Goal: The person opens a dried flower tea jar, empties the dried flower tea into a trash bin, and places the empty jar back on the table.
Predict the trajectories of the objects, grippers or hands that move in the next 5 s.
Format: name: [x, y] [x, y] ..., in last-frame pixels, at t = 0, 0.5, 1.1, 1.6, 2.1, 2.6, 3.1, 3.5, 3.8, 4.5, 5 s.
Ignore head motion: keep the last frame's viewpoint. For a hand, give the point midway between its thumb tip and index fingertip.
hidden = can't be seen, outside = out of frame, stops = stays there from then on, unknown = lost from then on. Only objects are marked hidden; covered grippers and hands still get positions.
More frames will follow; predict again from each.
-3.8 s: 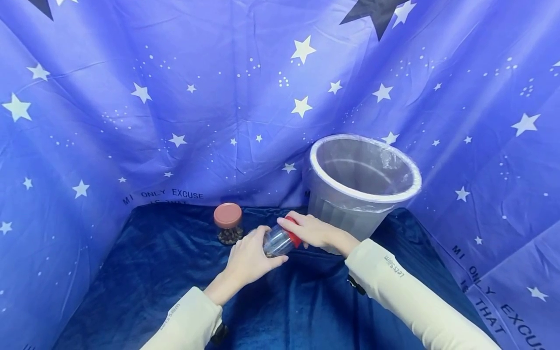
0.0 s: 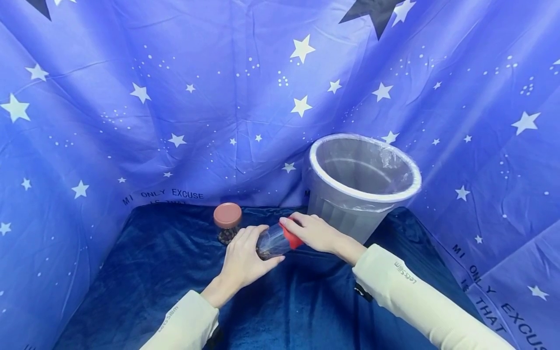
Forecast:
clear plastic jar: [272, 243] [272, 247] [268, 259] [271, 252] [274, 248] [275, 247] [273, 251] [271, 256] [277, 248] stops
dried flower tea: [263, 254] [260, 256] [259, 278] [259, 275] [260, 275] [260, 274] [261, 273] [262, 275] [265, 273] [266, 262] [266, 255]
left hand: [282, 243] [283, 249] [282, 257] [282, 252] [283, 250] [286, 248] [286, 250] [286, 251] [289, 246] stops
right hand: [290, 224] [285, 228] [287, 240] [290, 227] [291, 229] [290, 229] [289, 229] [289, 233] [290, 221] [297, 231] [289, 229]

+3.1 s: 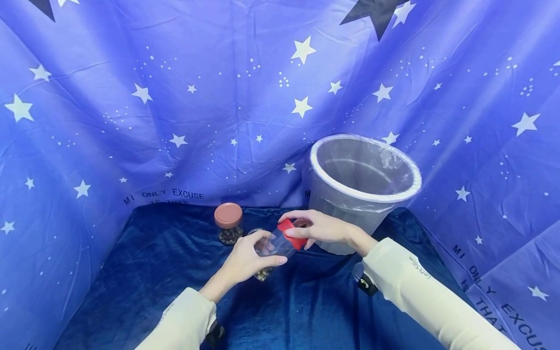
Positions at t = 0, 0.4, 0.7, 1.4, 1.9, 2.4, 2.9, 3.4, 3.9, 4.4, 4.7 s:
clear plastic jar: [274, 251] [272, 256] [277, 248] [279, 245] [275, 246] [273, 246] [272, 244] stops
red jar lid: [291, 233] [289, 234] [296, 234] [299, 237] [295, 235] [291, 233] [290, 231] [291, 232] [294, 230] [301, 229] [303, 230]
dried flower tea: [262, 273] [262, 274] [266, 273] [266, 262] [267, 255] [263, 255] [262, 253] [262, 254] [261, 254] [257, 253] [256, 253]
right hand: [289, 229] [289, 233] [291, 221] [298, 231] [290, 229] [288, 229] [290, 222] [293, 228] [296, 228] [302, 226] [304, 227]

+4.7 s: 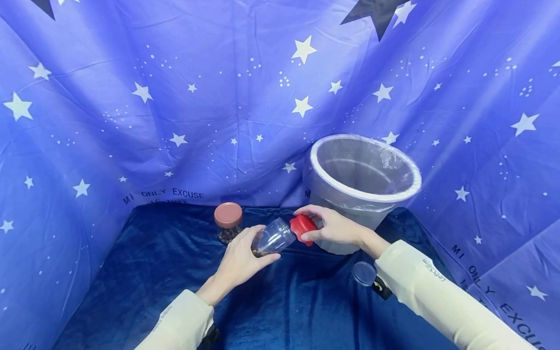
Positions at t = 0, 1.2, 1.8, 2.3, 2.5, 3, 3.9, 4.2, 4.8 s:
red jar lid: [304, 229] [322, 244] [329, 256] [332, 261] [333, 263] [333, 265] [331, 270] stops
right hand: [305, 226] [323, 244] [332, 256] [335, 263] [336, 265] [337, 267] [336, 272] [335, 273] [330, 267]

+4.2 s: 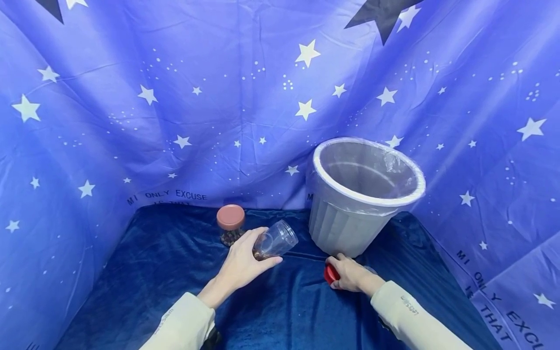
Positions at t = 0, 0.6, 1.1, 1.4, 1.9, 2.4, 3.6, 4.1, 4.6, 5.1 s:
clear plastic jar: [276, 240] [272, 232] [268, 229] [266, 229] [265, 222] [264, 211] [275, 195] [278, 193] [284, 196] [285, 197]
dried flower tea: [259, 255] [256, 247] [252, 243] [250, 242] [249, 237] [249, 227] [261, 209] [265, 207] [271, 209] [272, 210]
left hand: [281, 244] [280, 237] [276, 232] [273, 231] [271, 225] [270, 215] [281, 199] [284, 196] [290, 199] [291, 200]
right hand: [338, 277] [332, 271] [321, 246] [320, 238] [317, 225] [317, 210] [368, 168] [401, 161] [423, 166] [430, 176]

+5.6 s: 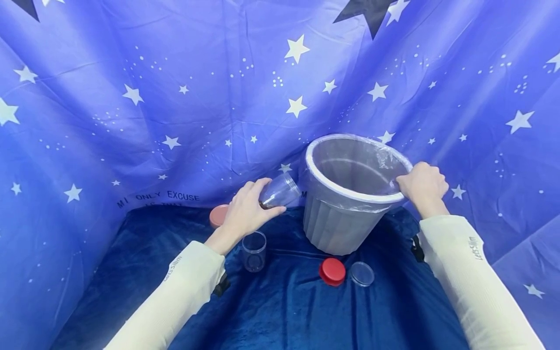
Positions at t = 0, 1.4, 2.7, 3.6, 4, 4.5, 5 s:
clear plastic jar: [279, 193] [277, 169] [299, 154] [307, 158] [310, 156] [314, 156] [316, 157]
dried flower tea: [265, 204] [263, 184] [284, 166] hidden hidden [303, 162] [313, 164]
left hand: [284, 194] [274, 177] [295, 155] [300, 155] [303, 153] [304, 150] [307, 147]

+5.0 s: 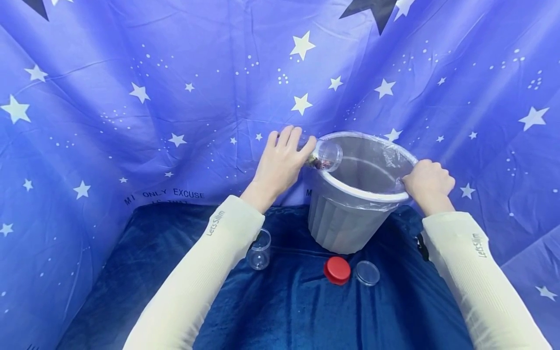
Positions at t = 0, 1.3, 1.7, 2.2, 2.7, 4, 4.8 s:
clear plastic jar: [321, 155] [322, 155] [323, 155] [329, 159] [332, 160] [325, 155] [332, 154]
dried flower tea: [318, 162] [320, 163] [319, 164] [324, 165] [328, 169] stops
left hand: [313, 145] [309, 153] [309, 153] [323, 152] [326, 155] [317, 152] [334, 142]

